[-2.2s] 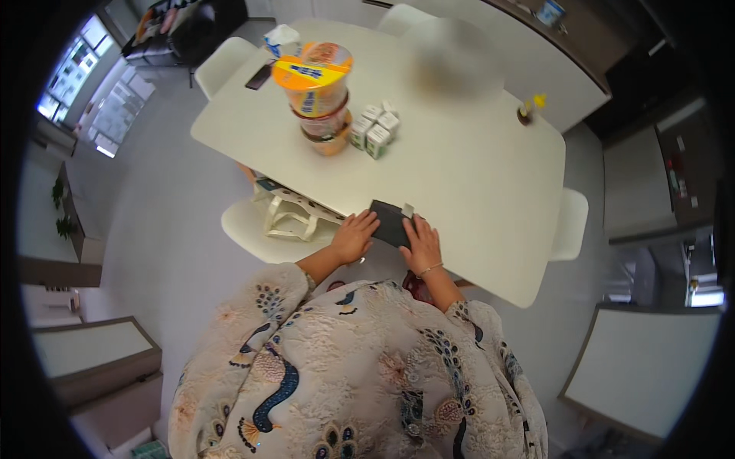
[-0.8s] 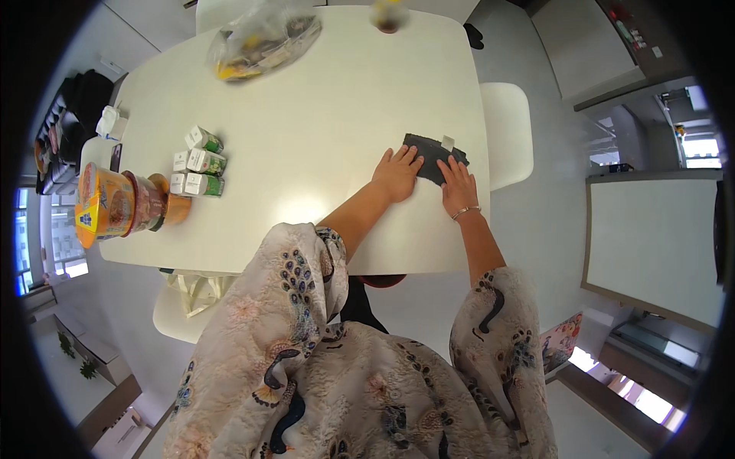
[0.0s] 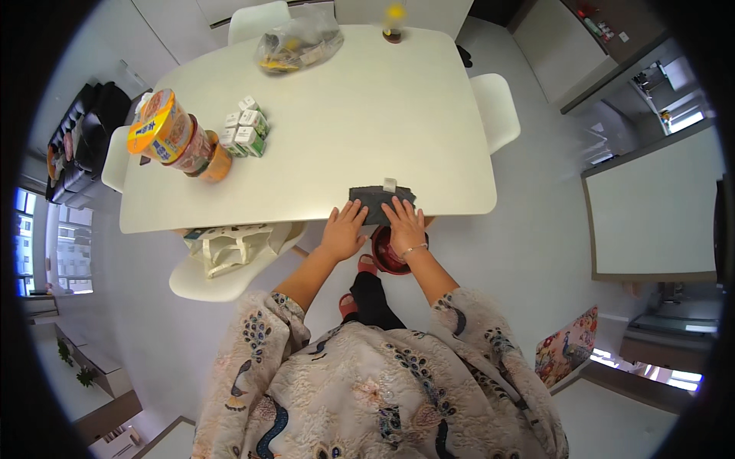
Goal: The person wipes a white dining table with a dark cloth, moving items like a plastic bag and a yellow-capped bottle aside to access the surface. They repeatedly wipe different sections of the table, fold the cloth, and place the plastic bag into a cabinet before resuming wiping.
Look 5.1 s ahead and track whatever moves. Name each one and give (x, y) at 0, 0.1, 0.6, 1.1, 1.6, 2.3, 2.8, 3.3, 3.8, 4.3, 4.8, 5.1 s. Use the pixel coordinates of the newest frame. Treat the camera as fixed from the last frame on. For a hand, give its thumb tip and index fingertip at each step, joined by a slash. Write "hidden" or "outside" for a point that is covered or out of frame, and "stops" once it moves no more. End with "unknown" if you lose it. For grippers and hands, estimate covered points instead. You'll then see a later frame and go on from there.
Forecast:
dark grey folded cloth: (379, 204) (376, 201) (434, 206) (461, 169) (454, 180) (450, 172) (444, 99) (389, 112) (397, 166) (427, 194) (447, 200) (448, 184)
left hand: (364, 238)/(365, 208) (366, 238)/(364, 207) (423, 243)/(424, 207) (462, 201)/(453, 172) (455, 212)/(442, 184) (444, 198)/(436, 175) (442, 114)/(433, 100) (388, 137)/(378, 124) (408, 198)/(391, 182) (438, 222)/(422, 207) (460, 228)/(445, 214) (466, 209)/(446, 197)
right hand: (396, 227)/(385, 205) (396, 224)/(383, 203) (447, 227)/(442, 207) (473, 187)/(466, 171) (465, 202)/(458, 184) (464, 192)/(455, 175) (458, 116)/(448, 101) (409, 119)/(392, 111) (422, 166)/(402, 160) (449, 200)/(432, 190) (466, 206)/(451, 197) (467, 185)/(451, 180)

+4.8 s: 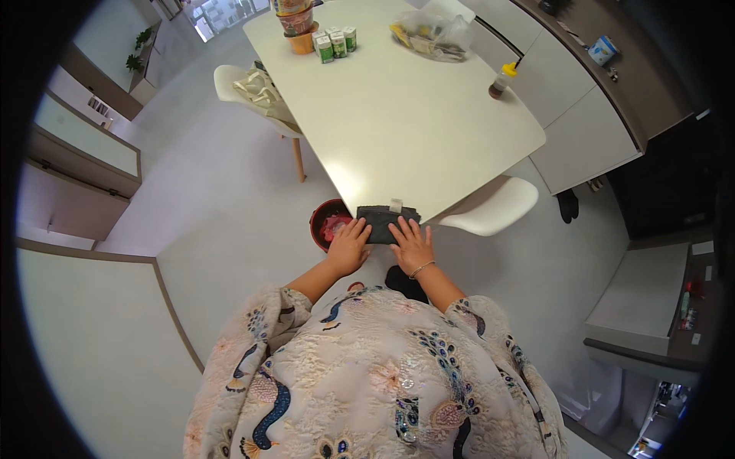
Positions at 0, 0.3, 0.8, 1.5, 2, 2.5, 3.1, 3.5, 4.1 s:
dark grey folded cloth: (385, 223) (400, 213) (473, 168) (419, 123) (422, 175) (387, 226) (491, 159) (486, 140) (447, 117)
left hand: (367, 253)/(369, 226) (388, 246)/(385, 217) (470, 192)/(468, 171) (416, 148)/(408, 132) (422, 210)/(410, 189) (390, 259)/(375, 239) (493, 186)/(480, 165) (494, 164)/(479, 147) (447, 143)/(437, 128)
right hand: (393, 247)/(392, 227) (413, 233)/(408, 215) (484, 187)/(478, 172) (435, 136)/(424, 124) (441, 194)/(427, 178) (411, 239)/(394, 223) (505, 171)/(496, 158) (500, 154)/(489, 140) (465, 128)/(451, 116)

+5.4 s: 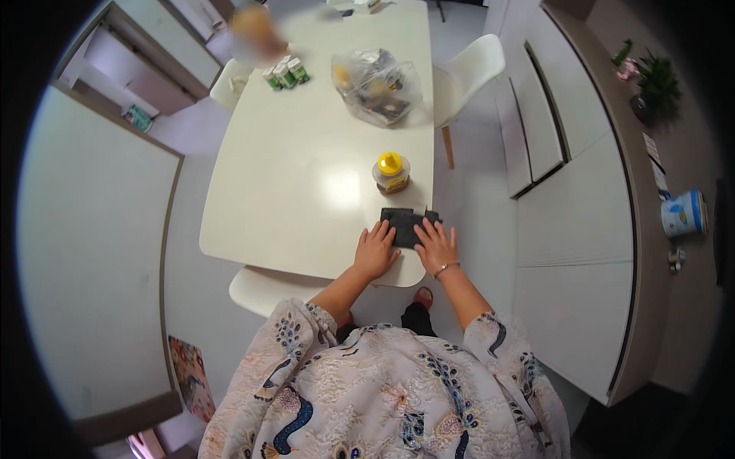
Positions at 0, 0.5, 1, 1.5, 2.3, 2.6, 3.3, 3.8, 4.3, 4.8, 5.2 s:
dark grey folded cloth: (408, 226) (392, 224) (387, 224) (389, 219) (383, 211) (387, 211) (376, 212) (404, 201) (404, 201) (404, 201) hidden
yellow-capped honey bottle: (390, 173) (390, 173) (390, 173) (390, 173) (389, 180) (394, 176) (395, 196) (398, 199) (375, 197) (535, 194) (684, 282)
left hand: (396, 253)/(392, 228) (382, 255)/(375, 233) (380, 253)/(372, 229) (392, 253)/(380, 227) (362, 222)/(353, 215) (370, 225)/(362, 225) (377, 224)/(375, 218) (388, 220)/(373, 183) (382, 217)/(373, 188) (531, 219)/(534, 186) (673, 294)/(686, 265)
right hand: (417, 247)/(417, 227) (406, 247)/(399, 226) (403, 249)/(397, 225) (406, 182)/(407, 145) (391, 184)/(392, 161) (394, 183)/(400, 156) (392, 204)/(404, 177) (398, 212)/(403, 178) (413, 210)/(406, 199) (522, 223)/(536, 194) (661, 294)/(674, 282)

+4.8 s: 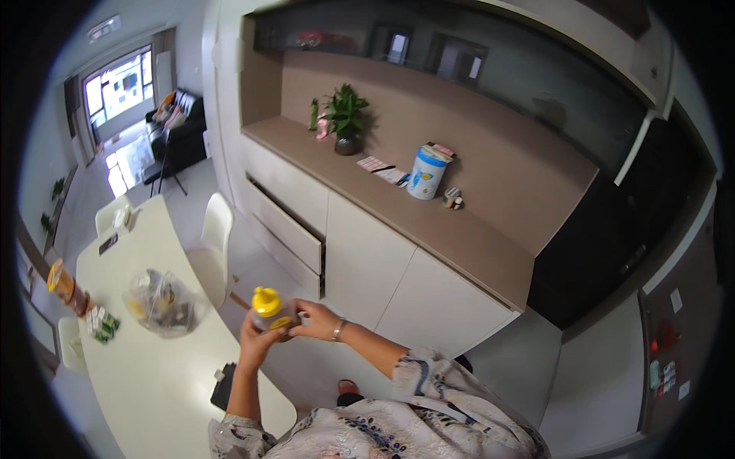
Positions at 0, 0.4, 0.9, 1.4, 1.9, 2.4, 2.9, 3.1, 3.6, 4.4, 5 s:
yellow-capped honey bottle: (272, 313) (434, 225) (515, 144) (515, 154) (513, 170) (519, 133) (540, 87) (535, 89) (542, 87) (539, 96) (539, 96)
wide dark glass flip-up cabinet door: (488, 75) (488, 75) (488, 75) (511, 64) (505, 62) (506, 52) (502, 45) (498, 42) (505, 58) (514, 71) (514, 71)
left hand: (284, 330)/(271, 307) (436, 242)/(429, 212) (489, 96)/(489, 100) (488, 84)/(494, 98) (478, 85)/(487, 94) (477, 59)/(482, 70) (472, 47)/(483, 60) (472, 48)/(480, 59) (479, 75)/(489, 85) (482, 94)/(479, 104) (406, 178)/(406, 182)
right hand: (293, 333)/(285, 306) (433, 252)/(436, 230) (510, 160)/(515, 150) (510, 168)/(517, 161) (508, 186)/(516, 179) (518, 145)/(523, 140) (537, 87)/(538, 91) (535, 80)/(539, 81) (536, 108)/(543, 108) (541, 132)/(544, 125) (474, 174)/(471, 163)

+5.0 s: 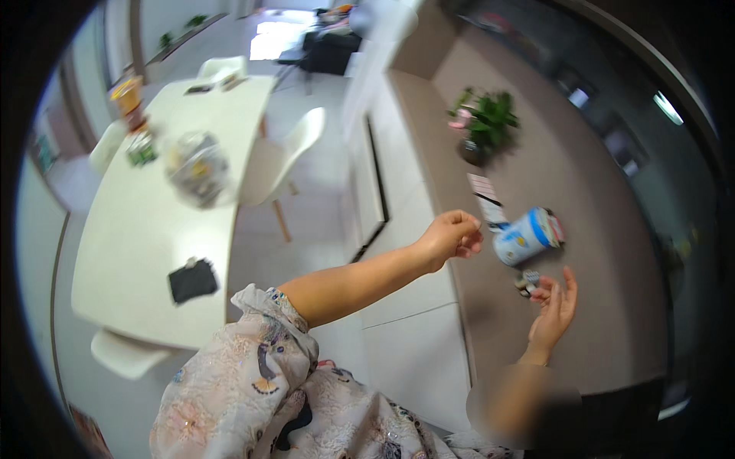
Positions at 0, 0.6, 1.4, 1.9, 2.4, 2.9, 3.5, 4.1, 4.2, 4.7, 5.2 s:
dark grey folded cloth: (193, 281) (193, 281) (173, 233) (139, 226) (156, 237) (167, 257) (180, 198) (180, 202) (182, 198) (172, 175) (172, 175)
translucent plastic bag of snack packets: (197, 169) (197, 169) (197, 169) (197, 169) (197, 169) (197, 169) (197, 169) (197, 169) (197, 169) (197, 169) (160, 132)
left hand: (476, 224)/(474, 228) (200, 294)/(201, 289) (181, 262)/(174, 246) (148, 252)/(143, 241) (168, 267)/(162, 253) (185, 290)/(174, 273) (191, 224)/(184, 209) (189, 211)/(183, 207) (188, 208)/(183, 206) (179, 179)/(169, 175) (156, 167)/(155, 169)
right hand: (555, 283)/(563, 266) (246, 298)/(243, 284) (191, 262)/(181, 246) (155, 245)/(145, 234) (180, 256)/(166, 246) (191, 274)/(177, 265) (197, 211)/(186, 203) (204, 207)/(190, 202) (202, 199)/(193, 197) (195, 146)/(188, 139) (187, 118)/(185, 121)

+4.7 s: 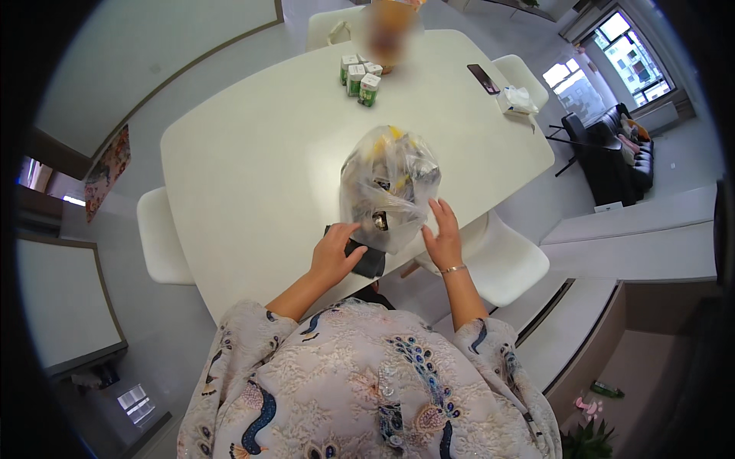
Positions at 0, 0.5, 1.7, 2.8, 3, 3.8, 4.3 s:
translucent plastic bag of snack packets: (389, 189) (393, 182) (408, 175) (398, 149) (411, 145) (407, 163) (414, 159)
left hand: (362, 250)/(358, 227) (355, 188)/(353, 186) (358, 172)/(359, 169) (327, 157)/(320, 136) (326, 153)/(327, 135) (389, 112)/(394, 120) (416, 122)/(414, 128)
right hand: (424, 223)/(427, 205) (456, 163)/(451, 162) (488, 139)/(483, 143) (482, 147)/(476, 146) (486, 141)/(485, 136) (406, 121)/(403, 120) (407, 105)/(396, 104)

